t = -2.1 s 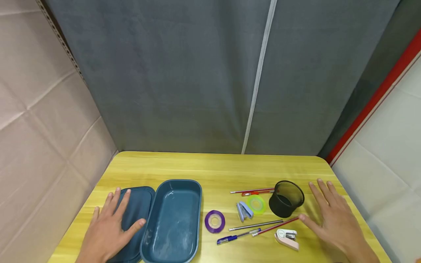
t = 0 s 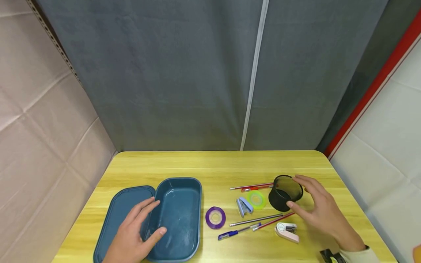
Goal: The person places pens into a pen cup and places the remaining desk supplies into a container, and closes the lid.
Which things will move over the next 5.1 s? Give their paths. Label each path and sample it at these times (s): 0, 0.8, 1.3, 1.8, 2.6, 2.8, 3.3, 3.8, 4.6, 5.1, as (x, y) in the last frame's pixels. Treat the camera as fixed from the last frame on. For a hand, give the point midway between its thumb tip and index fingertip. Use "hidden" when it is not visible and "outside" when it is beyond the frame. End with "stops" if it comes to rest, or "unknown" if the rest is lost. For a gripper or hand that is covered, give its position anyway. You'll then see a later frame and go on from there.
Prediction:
left hand: (161, 216) (185, 222) (197, 228) (207, 232) (222, 232) (228, 234) (239, 240) (241, 243) (237, 243) (237, 245)

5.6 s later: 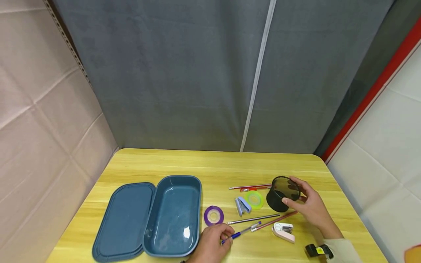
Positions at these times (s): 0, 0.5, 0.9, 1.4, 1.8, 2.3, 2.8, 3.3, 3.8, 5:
blue ballpoint pen: (241, 232) (241, 232) (241, 230) (244, 230) (242, 223) (244, 208) (251, 193) (261, 179) (271, 177) (279, 188)
left hand: (234, 241) (233, 239) (235, 236) (240, 234) (239, 222) (241, 200) (244, 183) (254, 169) (264, 167) (268, 179)

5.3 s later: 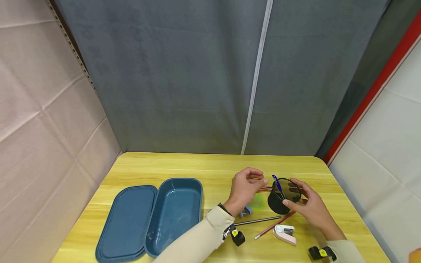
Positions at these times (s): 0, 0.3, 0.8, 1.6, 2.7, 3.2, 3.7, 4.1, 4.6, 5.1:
left hand: (267, 178) (268, 179) (266, 188) (258, 214) (251, 232) (252, 234) (249, 233) (249, 234) (247, 231) (248, 228)

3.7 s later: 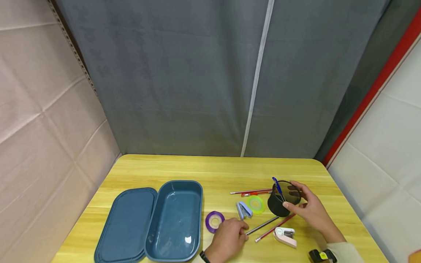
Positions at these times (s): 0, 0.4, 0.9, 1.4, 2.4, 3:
dark striped pencil: (257, 229) (257, 229) (255, 226) (254, 225) (257, 210) (254, 198)
left hand: (250, 235) (250, 236) (248, 233) (249, 231) (250, 213) (248, 202)

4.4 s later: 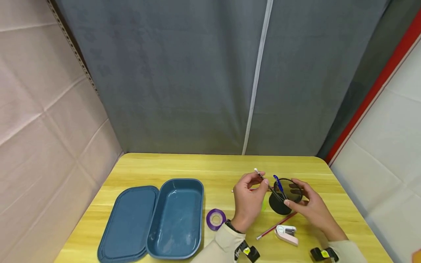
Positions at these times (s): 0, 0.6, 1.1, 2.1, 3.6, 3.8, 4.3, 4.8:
left hand: (268, 178) (269, 174) (268, 179) (266, 201) (270, 234) (270, 236) (268, 237) (266, 237)

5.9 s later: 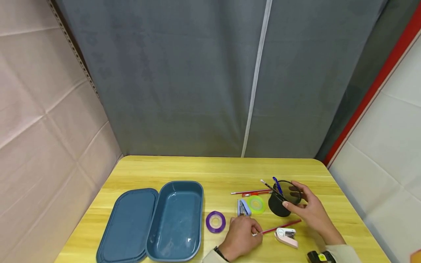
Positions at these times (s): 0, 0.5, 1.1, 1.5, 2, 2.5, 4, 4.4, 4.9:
red pencil: (277, 228) (276, 227) (272, 221) (268, 217) (268, 213) (271, 205) (275, 195) (280, 195) (280, 196)
left hand: (263, 238) (261, 231) (260, 221) (259, 216) (260, 209) (258, 198) (263, 189) stops

